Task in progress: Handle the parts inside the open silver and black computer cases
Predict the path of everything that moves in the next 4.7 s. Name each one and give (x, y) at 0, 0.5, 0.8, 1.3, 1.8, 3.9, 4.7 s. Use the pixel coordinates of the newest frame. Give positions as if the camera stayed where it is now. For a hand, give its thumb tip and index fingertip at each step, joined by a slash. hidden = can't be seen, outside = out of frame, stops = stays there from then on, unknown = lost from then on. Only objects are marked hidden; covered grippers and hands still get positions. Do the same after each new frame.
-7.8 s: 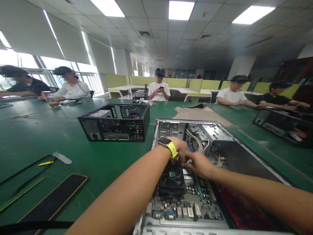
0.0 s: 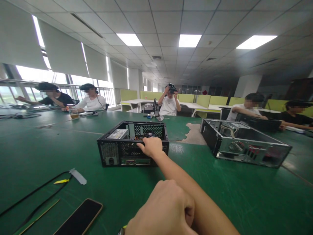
open silver computer case: (242, 142) (242, 142) (242, 142) (242, 140) (265, 165) (270, 189) (242, 135)
left hand: outside/(185, 230) outside/(198, 220) (272, 226)/(228, 216) (221, 197)/(212, 206) (207, 168)/(193, 182) (207, 186)/(194, 167) (175, 147)/(163, 148)
right hand: (137, 144)/(145, 144) (142, 138)/(147, 138) (186, 128)/(188, 129) (217, 136)/(219, 135) (228, 169)/(223, 164) unknown

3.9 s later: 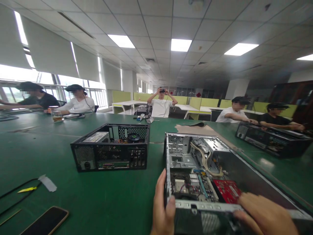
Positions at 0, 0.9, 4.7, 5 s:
open silver computer case: (215, 186) (213, 136) (212, 139) (214, 151)
left hand: (172, 186)/(166, 168) (152, 150)/(141, 151) unknown

